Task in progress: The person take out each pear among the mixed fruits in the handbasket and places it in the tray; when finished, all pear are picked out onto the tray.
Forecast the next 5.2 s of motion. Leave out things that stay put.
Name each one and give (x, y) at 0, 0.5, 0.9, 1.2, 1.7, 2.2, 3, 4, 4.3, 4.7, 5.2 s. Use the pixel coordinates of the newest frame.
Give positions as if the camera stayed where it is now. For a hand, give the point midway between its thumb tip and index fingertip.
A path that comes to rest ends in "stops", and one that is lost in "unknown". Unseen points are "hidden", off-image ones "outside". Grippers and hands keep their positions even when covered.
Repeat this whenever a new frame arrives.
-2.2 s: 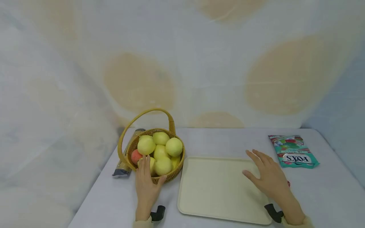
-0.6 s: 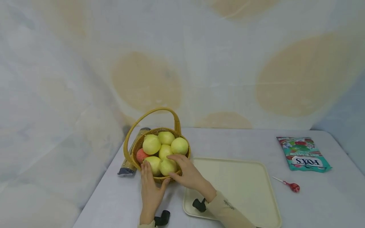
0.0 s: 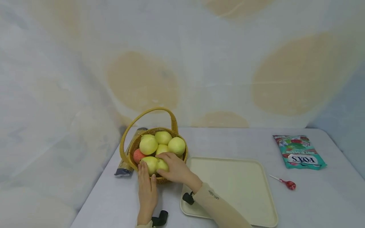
yellow-green pear: (164, 166) (164, 166) (165, 163) (170, 161) (182, 154) (195, 151) (196, 156) (196, 162) stops
right hand: (158, 164) (158, 165) (161, 162) (166, 160) (180, 152) (193, 147) (193, 152) (190, 148) (183, 143) (178, 140) (173, 140)

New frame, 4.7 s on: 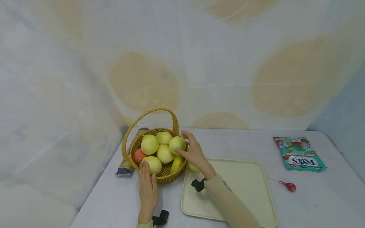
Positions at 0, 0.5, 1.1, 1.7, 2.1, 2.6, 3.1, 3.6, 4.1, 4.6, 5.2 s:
yellow-green pear: (177, 145) (176, 144) (175, 143) (176, 143) (180, 142) (194, 139) (204, 141) (212, 149) (214, 156) (213, 161) (215, 163)
right hand: (179, 140) (174, 140) (173, 142) (173, 142) (178, 140) (192, 136) (202, 138) (211, 145) (214, 151) (211, 156) (210, 148)

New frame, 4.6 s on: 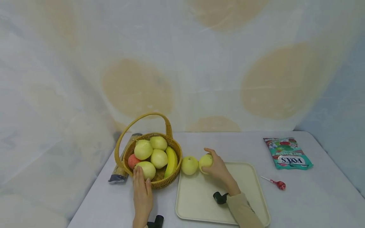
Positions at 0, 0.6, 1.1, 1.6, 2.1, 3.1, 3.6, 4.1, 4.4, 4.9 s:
yellow-green pear: (146, 170) (146, 170) (146, 170) (146, 170) (146, 170) (143, 169) (144, 170) (147, 165) (157, 155) (180, 145)
right hand: (204, 158) (203, 151) (179, 152) (159, 161) (147, 161) (141, 167) (140, 171) (144, 163) (155, 152) (179, 142)

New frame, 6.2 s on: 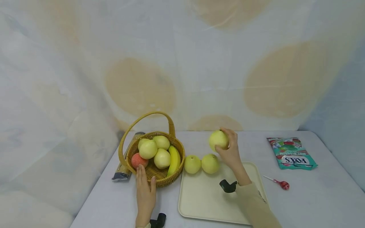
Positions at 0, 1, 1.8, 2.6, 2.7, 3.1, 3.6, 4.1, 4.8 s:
yellow-green pear: (218, 141) (230, 156) (229, 161) stops
right hand: (219, 138) (230, 153) (228, 158) (227, 158) (226, 158) (224, 156) (216, 151) (200, 147) (179, 146)

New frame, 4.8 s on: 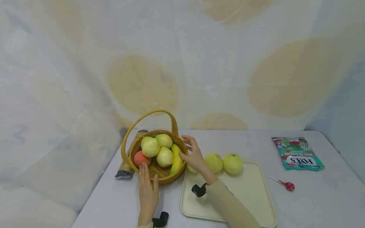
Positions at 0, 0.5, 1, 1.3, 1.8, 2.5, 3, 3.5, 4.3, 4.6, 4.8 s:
yellow-green pear: (151, 148) (151, 148) (151, 148) (151, 148) (151, 148) (150, 147) (150, 147) (152, 149) (158, 141) (165, 138) (170, 137)
right hand: (182, 144) (175, 141) (166, 140) (161, 141) (155, 141) (149, 141) (147, 143) (149, 143) (156, 135) (164, 133) (168, 132)

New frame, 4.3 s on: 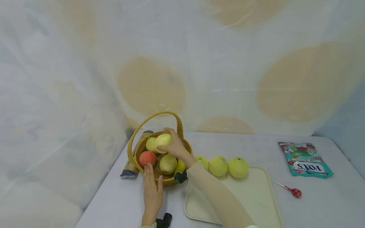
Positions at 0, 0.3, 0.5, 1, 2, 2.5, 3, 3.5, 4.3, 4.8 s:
yellow-green pear: (164, 142) (170, 140) (175, 138) (186, 136) (209, 136) (218, 136) (228, 137) (239, 142) (258, 151) (266, 159)
right hand: (162, 137) (170, 135) (173, 133) (185, 131) (209, 130) (218, 130) (229, 131) (240, 136) (260, 144) (268, 152)

